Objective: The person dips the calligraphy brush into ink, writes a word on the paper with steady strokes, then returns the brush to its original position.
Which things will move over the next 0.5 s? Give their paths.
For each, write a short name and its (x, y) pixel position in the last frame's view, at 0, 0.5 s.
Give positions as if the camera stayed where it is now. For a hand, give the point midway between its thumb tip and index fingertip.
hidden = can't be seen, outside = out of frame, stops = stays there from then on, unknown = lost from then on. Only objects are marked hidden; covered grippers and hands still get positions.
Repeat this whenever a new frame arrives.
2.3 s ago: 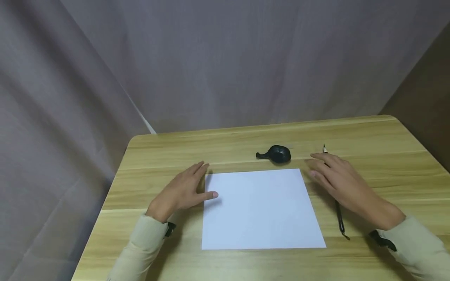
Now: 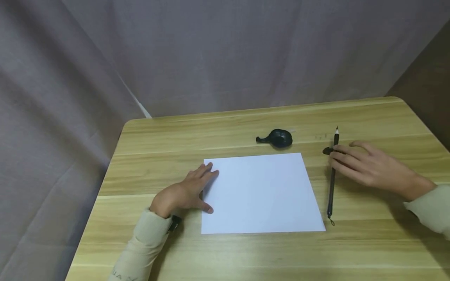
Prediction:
dark calligraphy brush: (333, 173) (338, 160)
right hand: (346, 159) (332, 149)

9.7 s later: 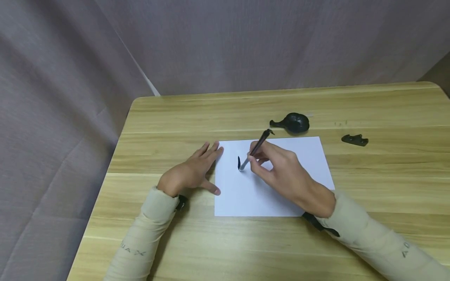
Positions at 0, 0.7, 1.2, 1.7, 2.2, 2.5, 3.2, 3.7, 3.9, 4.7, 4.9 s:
dark calligraphy brush: (255, 150) (253, 154) (264, 132) (260, 135) (259, 136) (258, 139) (259, 145) (261, 148) (262, 150) stops
right hand: (258, 155) (256, 159) (263, 139) (262, 140) (261, 141) (260, 143) (263, 149) (265, 155) stops

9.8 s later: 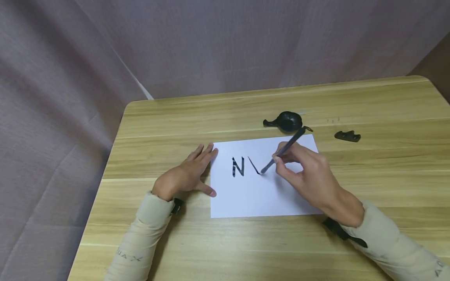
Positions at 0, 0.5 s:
dark calligraphy brush: (283, 151) (287, 141)
right hand: (284, 155) (287, 145)

